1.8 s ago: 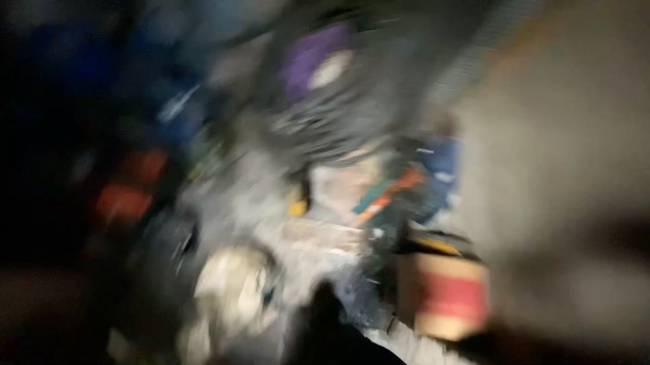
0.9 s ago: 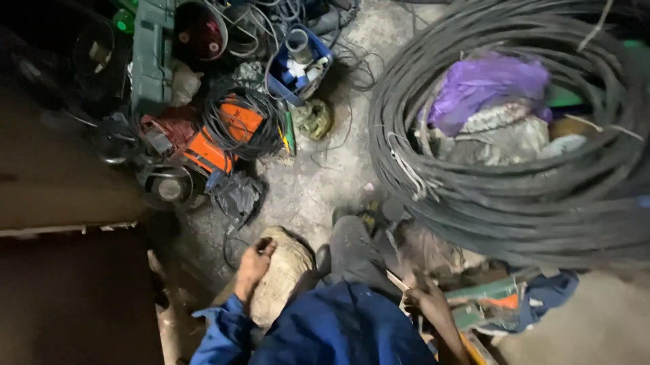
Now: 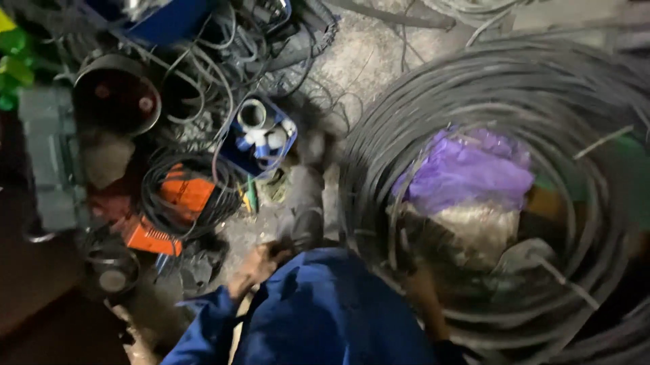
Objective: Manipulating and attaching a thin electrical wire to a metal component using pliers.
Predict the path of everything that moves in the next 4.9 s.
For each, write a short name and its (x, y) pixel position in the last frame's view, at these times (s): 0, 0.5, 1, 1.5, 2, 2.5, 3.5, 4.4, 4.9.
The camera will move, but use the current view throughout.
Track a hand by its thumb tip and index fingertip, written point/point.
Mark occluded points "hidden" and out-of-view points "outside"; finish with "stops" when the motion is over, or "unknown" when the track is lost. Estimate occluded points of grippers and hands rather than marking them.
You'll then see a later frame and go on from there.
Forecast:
long-nose pliers: hidden hidden hidden outside (306, 54) (316, 52) (325, 59) (331, 57) (326, 61)
small dark metal component: hidden hidden hidden (341, 75) (323, 82) hidden hidden hidden hidden
left hand: (288, 253)/(286, 249) (308, 127)/(306, 134) (402, 114)/(400, 121) (343, 67)/(342, 74) (326, 78)/(321, 81) (345, 98)/(345, 99) (350, 100)/(349, 100) (332, 102)/(333, 109) (326, 78)/(327, 77)
right hand: (398, 271)/(406, 257) (424, 146)/(424, 132) outside outside (317, 56)/(306, 49) (328, 54)/(317, 50) (334, 55)/(328, 53) (338, 53)/(333, 51) (335, 68)/(327, 65)

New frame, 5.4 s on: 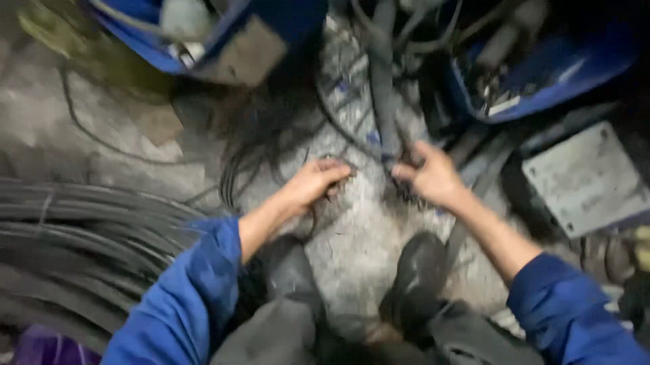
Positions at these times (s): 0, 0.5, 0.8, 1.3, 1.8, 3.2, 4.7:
long-nose pliers: (406, 150) (402, 161) (410, 164) (414, 158) (470, 130) (446, 175) (451, 172)
thin gray wire: (365, 188) (361, 195) (355, 196) (338, 165) (351, 155) (338, 189) (369, 183)
left hand: (347, 173)/(352, 179) (329, 208)/(329, 210) (305, 206)/(305, 208) (274, 154)/(269, 150) (239, 132)/(226, 127) (233, 171)/(225, 167) (334, 189)/(325, 190)
right hand: (394, 171)/(405, 160) (400, 181)/(412, 172) (410, 182)/(421, 174) (413, 176)/(422, 164) (455, 154)/(470, 143) (446, 193)/(454, 184) (445, 189)/(452, 170)

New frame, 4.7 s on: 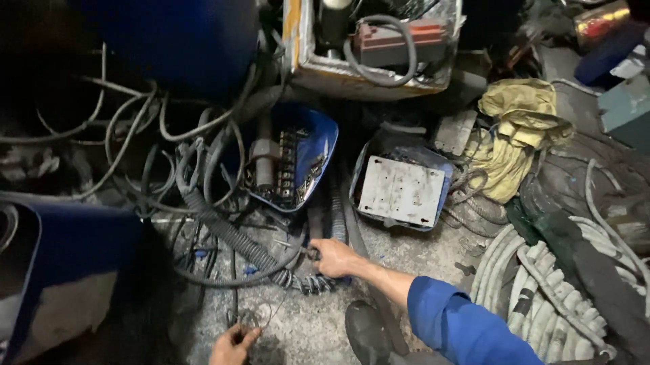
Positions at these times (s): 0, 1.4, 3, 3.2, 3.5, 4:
long-nose pliers: (309, 251) (289, 241) hidden (315, 172) (319, 145) (323, 153)
thin gray wire: (279, 301) (266, 284) hidden hidden hidden hidden
left hand: (256, 331)/(251, 338) (267, 317)/(269, 319) outside outside outside outside
right hand: (313, 266)/(310, 249) (275, 261)/(274, 243) unknown

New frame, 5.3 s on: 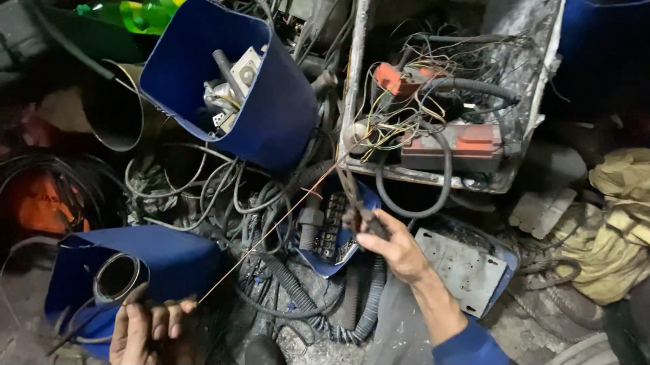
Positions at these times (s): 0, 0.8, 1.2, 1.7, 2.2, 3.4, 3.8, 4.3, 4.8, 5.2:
long-nose pliers: (357, 208) (356, 211) (349, 201) (345, 185) (348, 185) (334, 194) (333, 192) (337, 184) (361, 205) (390, 247)
thin orange wire: (266, 235) (269, 235) (271, 235) (276, 236) (273, 239) (254, 235) (255, 237) (247, 232) (245, 217) (277, 235)
small dark metal component: (135, 294) (147, 290) (155, 287) (161, 287) (159, 286) (155, 265) (153, 268) (163, 256) (159, 243) (181, 210)
tangle of multicolored wires: (406, 109) (408, 114) (411, 114) (403, 119) (387, 122) (337, 130) (337, 125) (295, 134) (213, 64) (370, 72)
left hand: (130, 313)/(145, 287) (141, 306)/(156, 283) (148, 302)/(163, 280) (154, 303)/(169, 280) (153, 302)/(168, 280) (149, 279)/(164, 261) (148, 281)/(164, 262) (162, 270)/(175, 254) (161, 253)/(177, 258) (169, 211)/(185, 207)
right hand: (362, 240)/(359, 229) (358, 245)/(348, 228) (352, 232)/(345, 221) (347, 214)/(343, 201) (346, 210)/(350, 208) (334, 216)/(335, 211) (333, 215)/(336, 207) (331, 205)/(337, 206) (363, 219)/(368, 209) (393, 277)/(402, 277)

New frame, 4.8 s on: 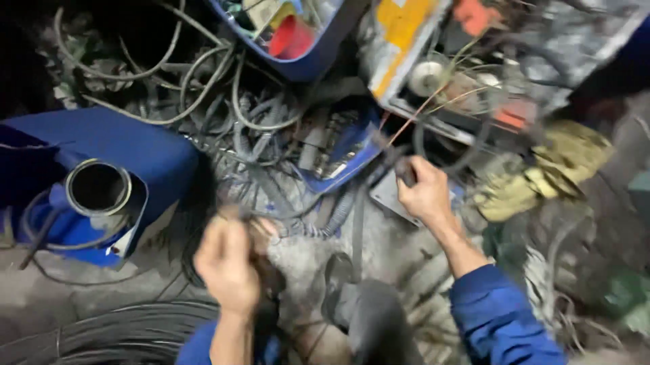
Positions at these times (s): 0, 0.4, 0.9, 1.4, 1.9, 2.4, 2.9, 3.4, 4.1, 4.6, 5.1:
long-nose pliers: (396, 160) (432, 213) (449, 189) (428, 174) (426, 171) (425, 174) (435, 186) (425, 189) (482, 280) (587, 315) hidden
thin orange wire: (330, 189) (336, 195) (419, 169) (417, 160) (410, 158) (410, 168) (425, 210) (417, 191) outside outside hidden
small dark metal component: (227, 208) (224, 156) hidden hidden hidden hidden hidden hidden hidden hidden hidden
tangle of multicolored wires: (462, 81) (508, 90) (563, 39) (511, 66) (503, 66) (499, 71) (503, 74) (518, 75) stops
left hand: (236, 221)/(253, 225) (211, 156)/(228, 152) (369, 178)/(350, 159) (421, 163)/(411, 157) (415, 160)/(409, 165) (408, 166)/(407, 170) (412, 183)/(417, 189) (410, 186)/(412, 190) outside outside/(285, 361) unknown
right hand: (396, 175)/(402, 165) (433, 240)/(437, 239) (446, 223)/(454, 232) (444, 200)/(431, 194) (442, 194)/(427, 198) (438, 200)/(430, 194) (446, 202)/(452, 195) (443, 210)/(436, 198) (468, 287)/(460, 275) outside unknown

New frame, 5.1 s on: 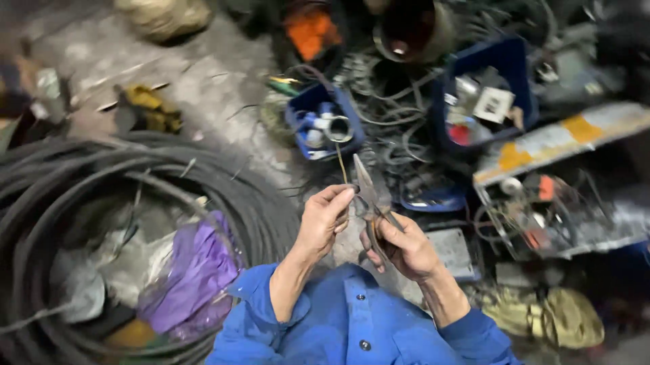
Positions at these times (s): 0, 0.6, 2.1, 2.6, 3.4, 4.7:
long-nose pliers: (374, 206) (160, 194) outside outside outside outside
thin orange wire: (341, 167) (158, 203) outside outside outside outside
left hand: (348, 193)/(353, 191) (149, 192)/(154, 191) outside outside outside outside
right hand: (384, 223)/(366, 228) (176, 197)/(178, 218) outside outside outside outside

